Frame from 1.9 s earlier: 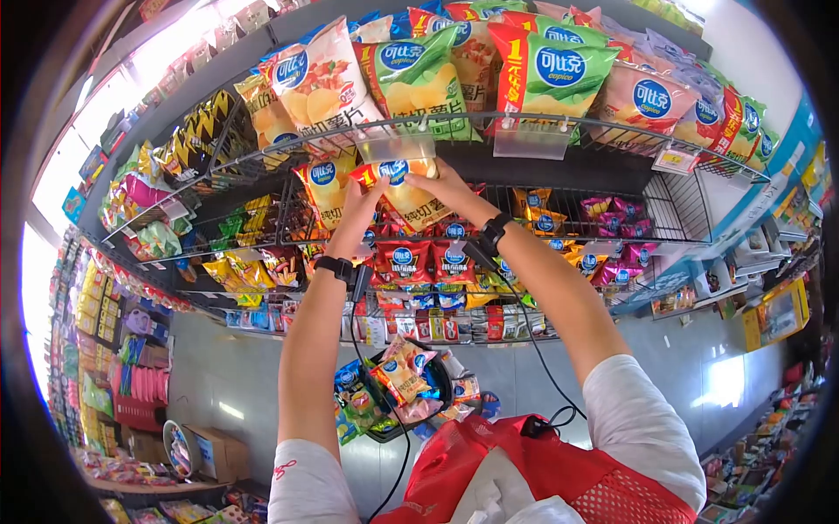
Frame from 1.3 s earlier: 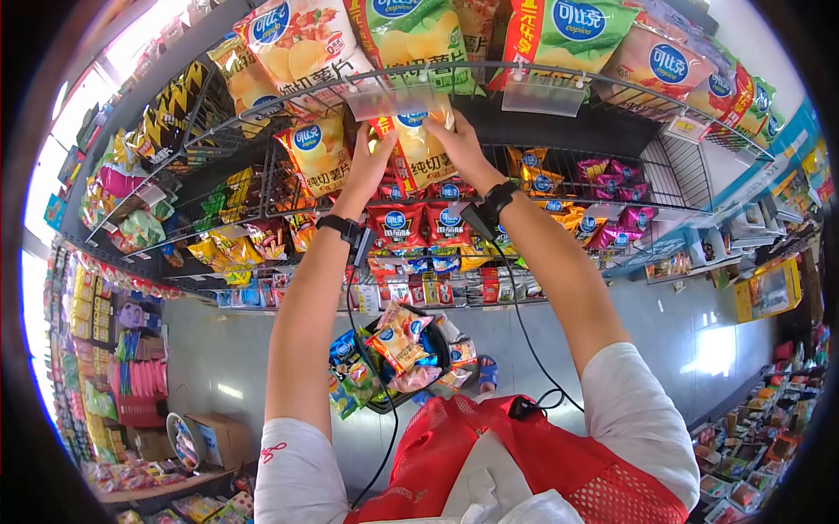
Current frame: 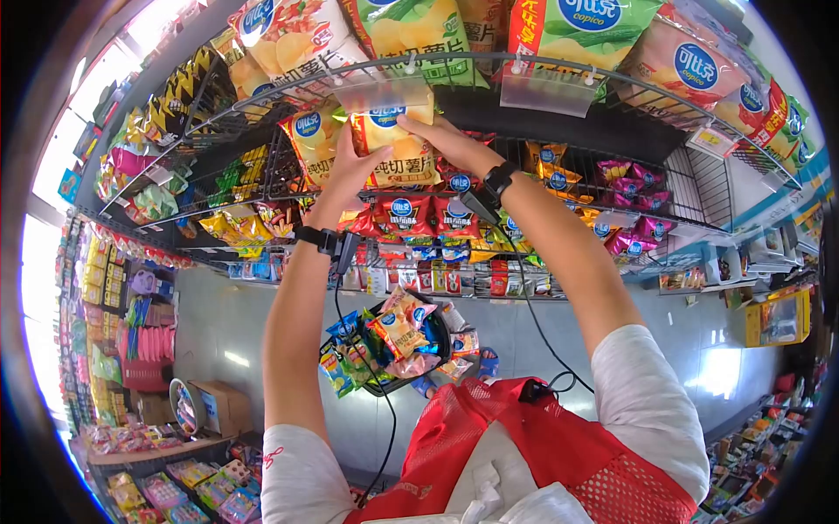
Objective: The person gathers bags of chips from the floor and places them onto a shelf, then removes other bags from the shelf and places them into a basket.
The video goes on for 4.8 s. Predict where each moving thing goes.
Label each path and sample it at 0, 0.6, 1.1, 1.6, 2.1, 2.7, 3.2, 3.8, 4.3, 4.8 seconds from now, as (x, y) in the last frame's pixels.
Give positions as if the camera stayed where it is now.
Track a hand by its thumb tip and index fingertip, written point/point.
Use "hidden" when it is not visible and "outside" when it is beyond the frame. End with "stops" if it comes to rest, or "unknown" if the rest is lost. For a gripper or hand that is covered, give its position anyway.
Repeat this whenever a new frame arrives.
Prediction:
yellow Copico chip bag with red stripe: (395, 140) (405, 142) (384, 149) (377, 146) stops
yellow Copico chip bag with red stripe: (396, 333) (396, 333) (396, 333) (396, 333) (387, 327) (391, 330) (376, 347) (347, 363) (345, 371) (381, 362)
blue Copico chip bag: (343, 326) (343, 326) (343, 326) (343, 326) (343, 326) (343, 326) (343, 326) (343, 326) (339, 330) (383, 346)
left hand: (390, 147)/(363, 118) (389, 135)/(378, 127) (371, 159)/(347, 146) (350, 327)/(348, 318) (350, 380)/(344, 376) (360, 366)/(347, 365) (373, 369)/(360, 360) (349, 368)/(345, 365) (350, 382)/(345, 376) (380, 375)/(379, 356)
right hand: (402, 122)/(396, 121) (410, 127)/(409, 131) (386, 149)/(404, 126) (393, 260)/(395, 244) (395, 348)/(403, 327) (388, 341)/(406, 325) (378, 362)/(388, 343) (366, 336)/(369, 328) (350, 332)/(341, 318) (390, 354)/(388, 337)

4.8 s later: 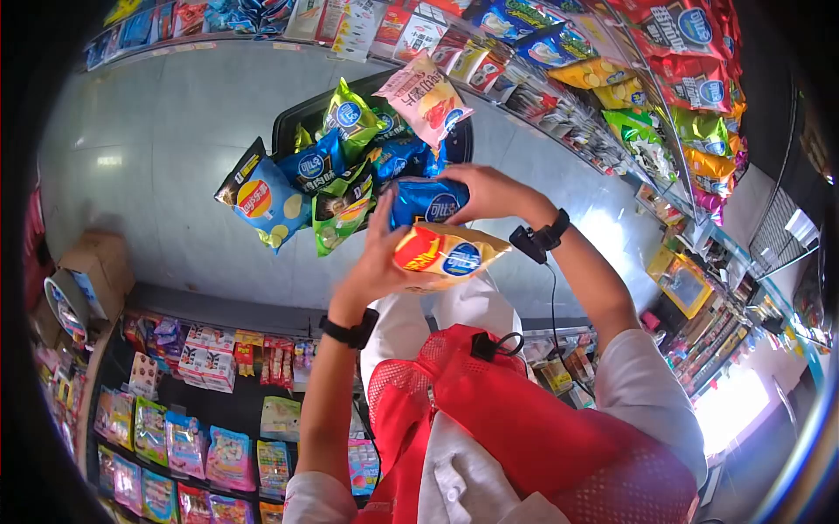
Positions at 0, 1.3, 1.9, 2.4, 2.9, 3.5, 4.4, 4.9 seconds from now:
yellow Copico chip bag with red stripe: (446, 255) (440, 244) (624, 354) (806, 351) (806, 352) hidden hidden hidden
blue Copico chip bag: (427, 202) (425, 194) (658, 273) hidden hidden hidden hidden hidden
pink Copico chip bag: (425, 100) (448, 113) (701, 251) (801, 322) (791, 304) (810, 286) (816, 214) hidden
left hand: (431, 277)/(425, 228) (430, 255)/(415, 224) (602, 385)/(599, 313) unknown
right hand: (449, 226)/(436, 177) (482, 142)/(488, 132) (710, 309)/(730, 316) (780, 373)/(781, 387) (777, 346)/(782, 361) (795, 331)/(803, 340) unknown

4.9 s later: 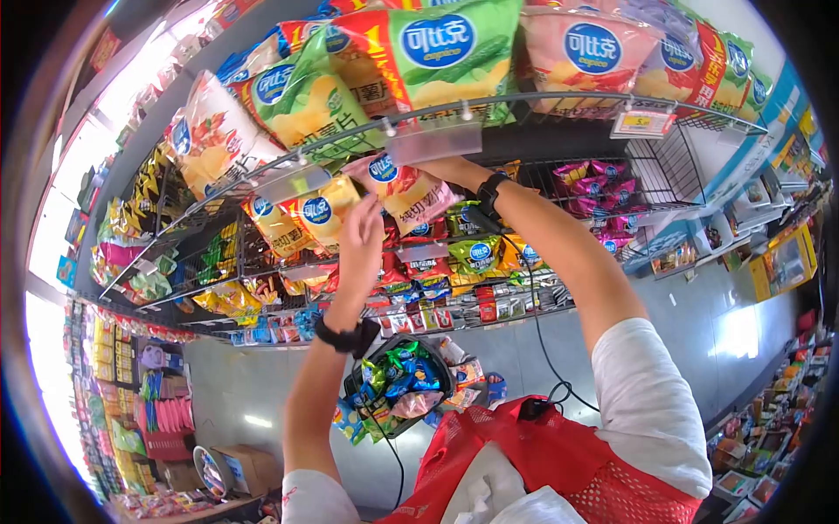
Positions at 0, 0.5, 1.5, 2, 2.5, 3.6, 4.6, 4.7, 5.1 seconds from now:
pink Copico chip bag: (416, 403) (416, 403) (409, 401) (418, 403) (410, 417) (437, 419) (404, 422) (407, 419) (424, 420)
blue Copico chip bag: (425, 375) (425, 375) (425, 375) (425, 375) (425, 375) (433, 401) (391, 398) (391, 399) (402, 403)
left hand: (377, 216)/(372, 198) (364, 305)/(362, 293) (381, 429)/(375, 422) (376, 420)/(357, 416) (396, 414)/(395, 409) (414, 418)/(411, 403) (387, 420)/(386, 410) (390, 418)/(383, 403) (391, 414)/(383, 401)
right hand: (405, 160)/(403, 137) (392, 192)/(398, 188) (412, 399)/(408, 381) (410, 402)/(410, 395) (409, 378)/(420, 378) (411, 399)/(423, 397) (417, 353)/(416, 348) (418, 355)/(415, 347) (421, 370)/(427, 352)

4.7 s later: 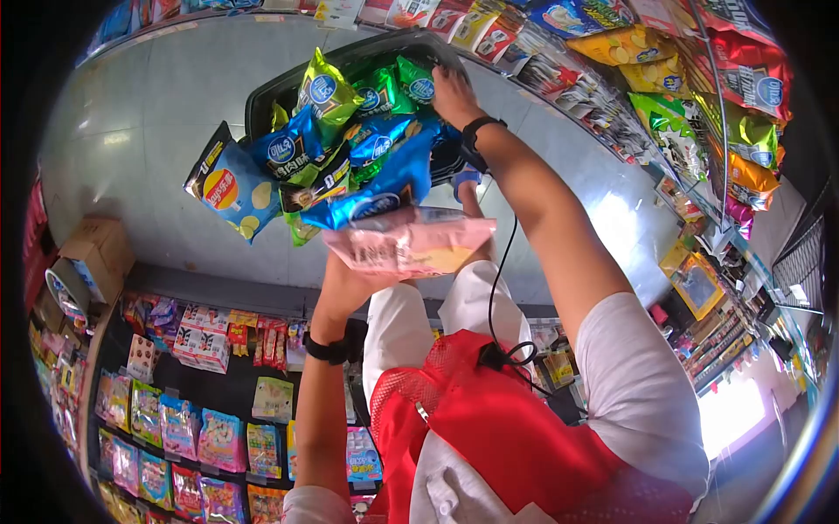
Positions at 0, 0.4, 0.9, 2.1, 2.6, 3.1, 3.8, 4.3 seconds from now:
pink Copico chip bag: (409, 245) (460, 266) (488, 279) (759, 436) (751, 442) (729, 442) (788, 395) hidden
blue Copico chip bag: (380, 187) (417, 213) (433, 239) (805, 287) (803, 326) (773, 350) hidden (796, 299)
left hand: (408, 276)/(390, 225) (413, 265)/(402, 230) (445, 286)/(427, 260) (742, 492)/(769, 433) (735, 491)/(760, 434) (717, 490)/(742, 439) unknown
right hand: (437, 89)/(438, 72) (424, 114)/(448, 87) (451, 104)/(453, 105) unknown

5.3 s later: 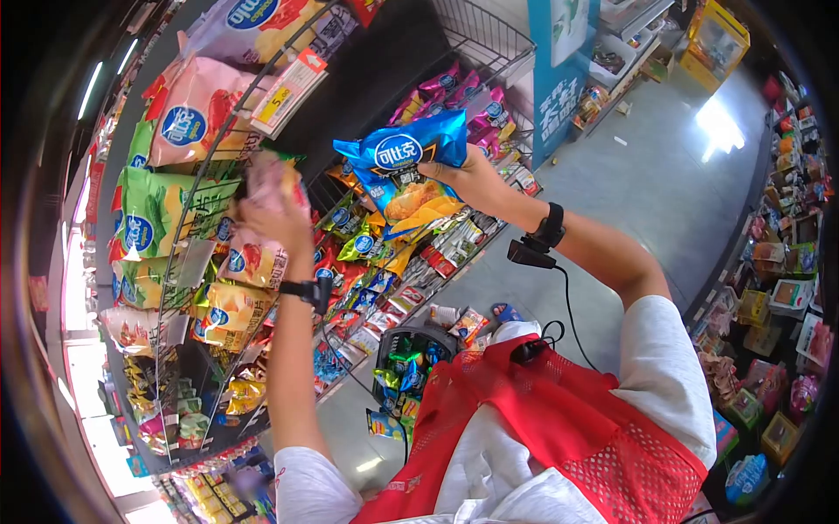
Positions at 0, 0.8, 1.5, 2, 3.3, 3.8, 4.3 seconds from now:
pink Copico chip bag: (275, 194) (313, 159) (304, 168) (281, 189) (254, 197) stops
blue Copico chip bag: (406, 170) (370, 176) (361, 213) (353, 207) (331, 241) (326, 249) (312, 235)
left hand: (290, 196)/(248, 199) (343, 191)/(317, 153) (293, 185)/(282, 164) (281, 208)/(277, 201) (302, 227)/(296, 219) (292, 232)/(296, 232) (291, 242)/(295, 233)
right hand: (421, 170)/(415, 157) (383, 175)/(379, 167) (393, 217)/(374, 204) (381, 208)/(368, 193) (331, 236)/(337, 230) (320, 240)/(323, 238) (303, 221)/(303, 221)

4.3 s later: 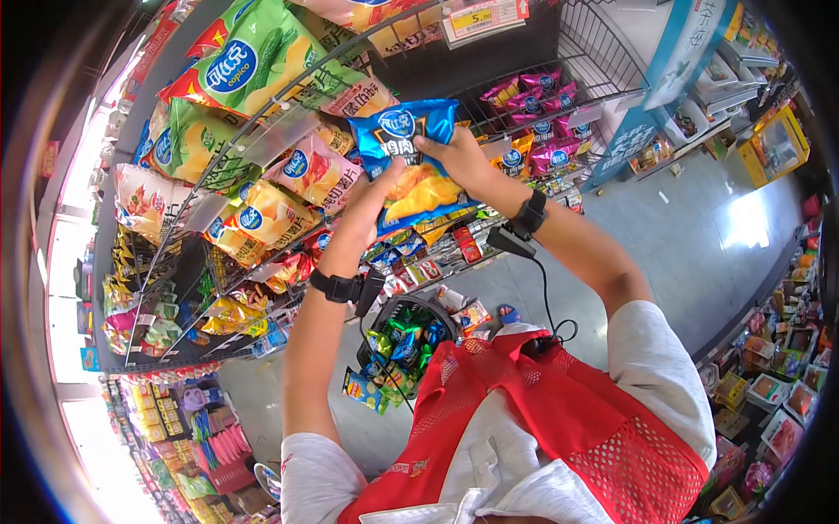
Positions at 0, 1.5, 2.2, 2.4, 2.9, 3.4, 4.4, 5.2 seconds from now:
pink Copico chip bag: (315, 172) (315, 172) (315, 172) (315, 172) (309, 169) (303, 184) hidden hidden
blue Copico chip bag: (410, 164) (368, 124) (368, 121) (374, 118) (379, 123) (349, 142) hidden hidden
left hand: (398, 160)/(395, 155) (350, 126)/(352, 126) (337, 121)/(332, 117) (344, 129)/(336, 124) (346, 191)/(350, 185) (317, 271)/(321, 267) (388, 391)/(378, 388) (406, 366)/(388, 352)
right hand: (415, 145)/(411, 145) (366, 110)/(378, 120) (370, 97)/(372, 95) (376, 97)/(385, 95) (388, 107)/(405, 111) (409, 188)/(412, 177) (406, 351)/(394, 342) (410, 355)/(399, 343)

